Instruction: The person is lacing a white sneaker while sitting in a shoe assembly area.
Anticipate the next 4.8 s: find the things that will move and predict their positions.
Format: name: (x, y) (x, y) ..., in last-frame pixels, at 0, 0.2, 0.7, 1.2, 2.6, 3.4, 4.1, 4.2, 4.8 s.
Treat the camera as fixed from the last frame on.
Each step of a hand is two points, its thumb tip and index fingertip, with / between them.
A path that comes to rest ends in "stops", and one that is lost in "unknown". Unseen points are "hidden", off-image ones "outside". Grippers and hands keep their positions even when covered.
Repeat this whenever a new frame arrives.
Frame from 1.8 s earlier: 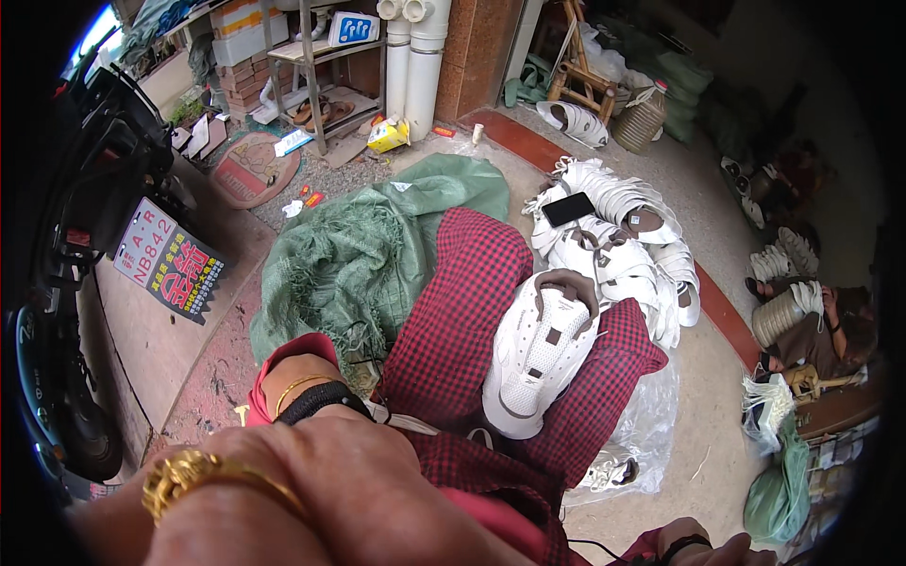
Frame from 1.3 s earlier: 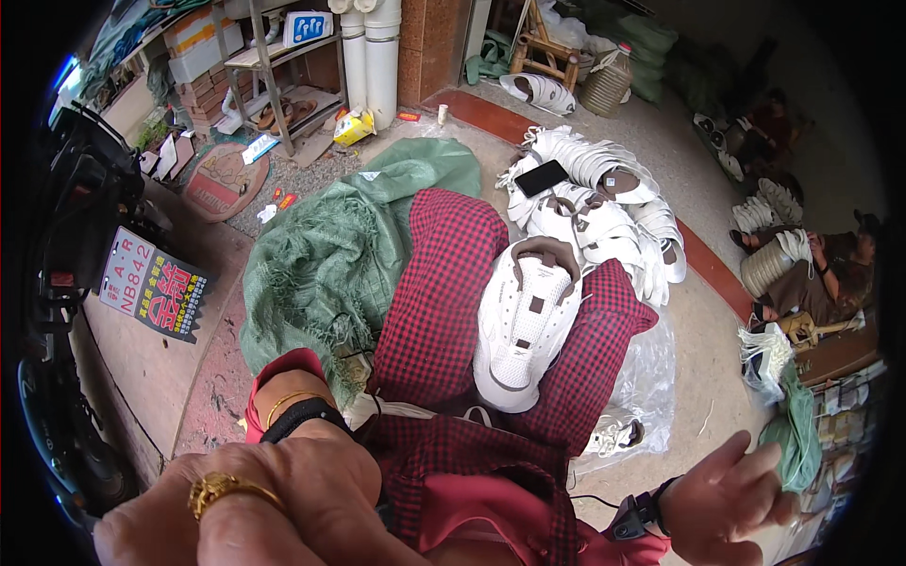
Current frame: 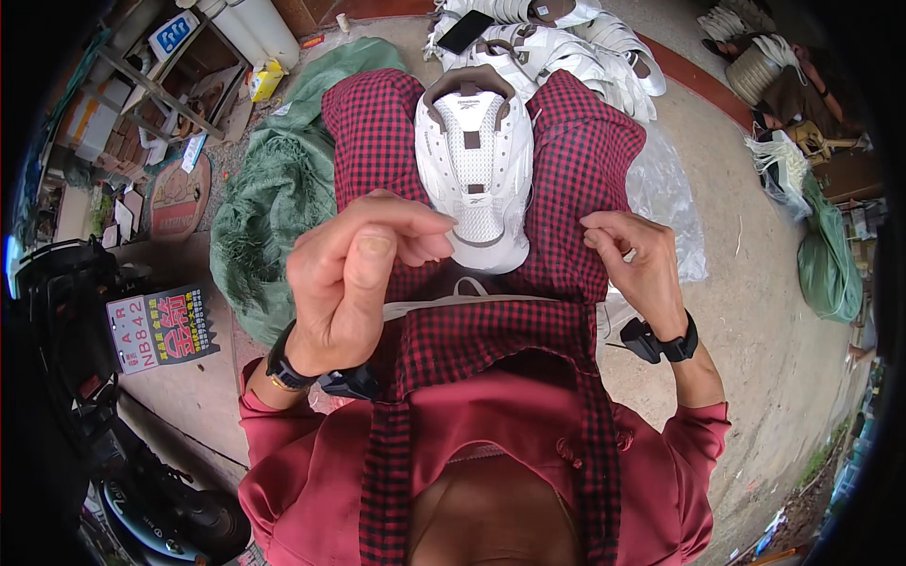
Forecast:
flat white shoelace: hidden hidden (519, 299) (487, 264) (478, 205) (528, 187) (520, 189) (519, 186) (502, 192)
left hand: (376, 226)/(432, 226) (421, 289)/(423, 274) (432, 295)/(430, 281) (472, 265)/(464, 258) (474, 207)/(456, 213) (465, 212)/(487, 187) (465, 213)/(488, 189) (464, 213)/(486, 187) (471, 210)/(470, 188)
right hand: (595, 228)/(594, 215) (546, 286)/(542, 274) (545, 281)/(548, 283) (502, 277)/(502, 266) (488, 206)/(478, 192) (510, 193)/(514, 186) (498, 196)/(507, 188) (491, 197)/(500, 190) (492, 196)/(500, 182)

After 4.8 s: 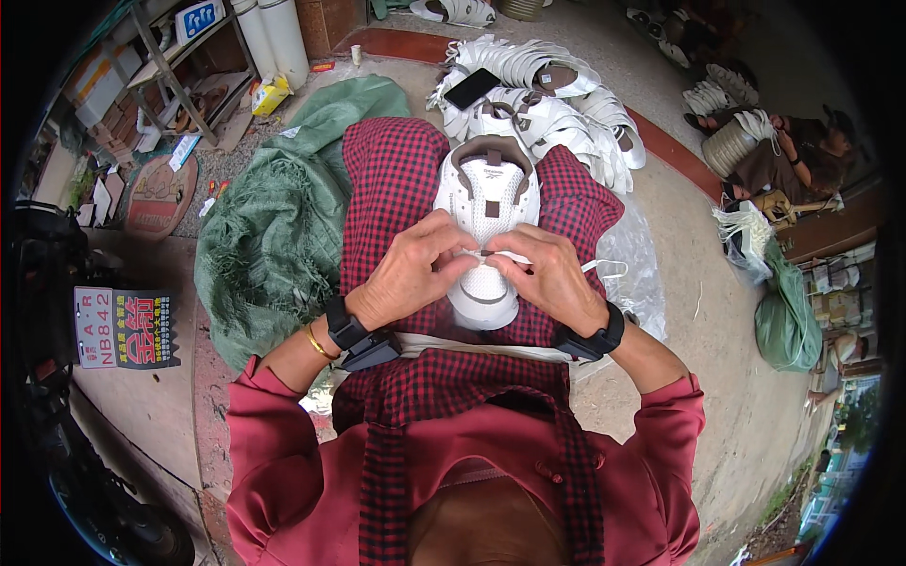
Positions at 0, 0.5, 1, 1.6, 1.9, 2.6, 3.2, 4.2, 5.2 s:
flat white shoelace: (501, 255) (454, 248) (411, 245) (478, 250) (486, 250) (525, 257) (473, 254) (475, 253) (476, 247)
left hand: (470, 267)/(472, 248) (333, 234)/(328, 233) (79, 209)/(67, 209) (381, 255)/(395, 240) (201, 263)/(206, 248) (82, 315)/(77, 307) (347, 198)/(354, 178) (438, 253)/(450, 242) (432, 241)/(444, 231)
right hand: (493, 257)/(502, 246) (490, 274)/(491, 248) (522, 269)/(527, 245) (576, 268)/(576, 262) (676, 282)/(677, 278) (745, 322)/(746, 315) (535, 226)/(539, 222) (504, 259)/(506, 247) (517, 258)/(506, 240)

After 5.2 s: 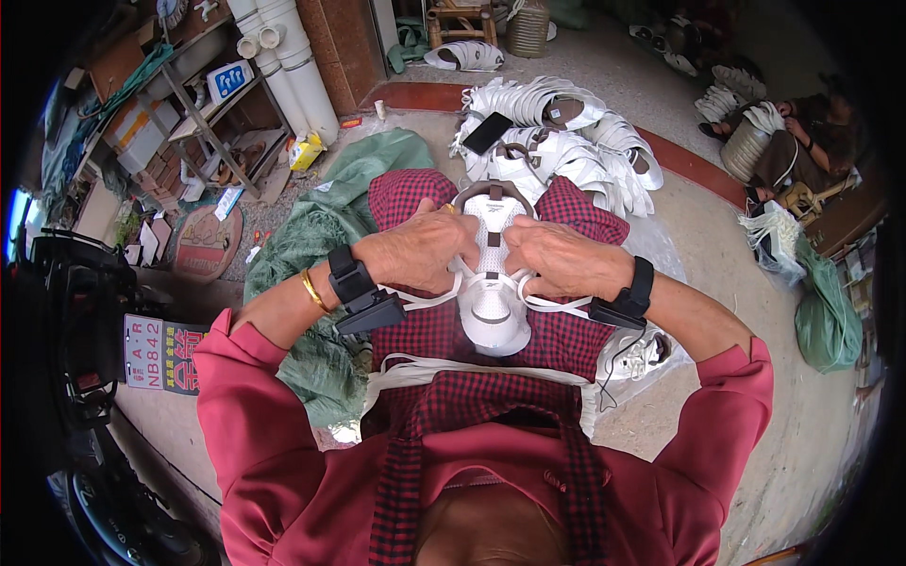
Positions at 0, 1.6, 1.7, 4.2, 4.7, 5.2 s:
flat white shoelace: (488, 279) (501, 281) (500, 280) (477, 221) (475, 203) (505, 187)
left hand: (449, 276)/(459, 267) (503, 225)/(505, 230) (493, 226)/(498, 227) unknown
right hand: (528, 287)/(517, 271) (516, 224)/(507, 239) (515, 225)/(505, 232) (480, 233)/(479, 216) (487, 190)/(500, 222) (469, 117)/(488, 146)

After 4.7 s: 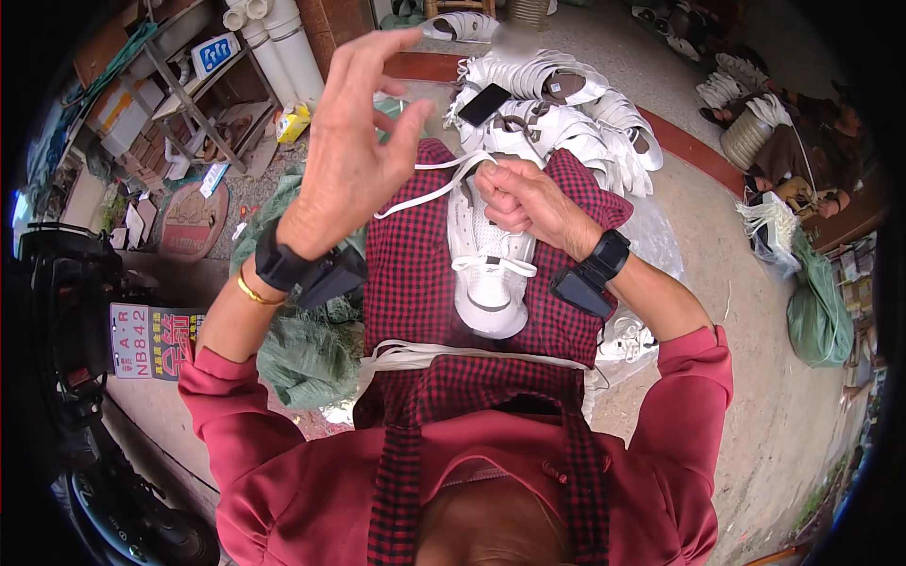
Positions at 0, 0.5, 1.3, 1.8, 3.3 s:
flat white shoelace: (471, 177) (505, 161) (496, 164) (482, 166) (563, 179)
left hand: (425, 113)/(418, 62) (472, 317)/(502, 292) (444, 266)/(438, 253) (347, 321)/(342, 320) (339, 163)/(340, 153)
right hand: (484, 163)/(498, 197) (467, 85)/(486, 116) (507, 166)/(508, 193) (552, 158)/(553, 184) (557, 101)/(548, 124)

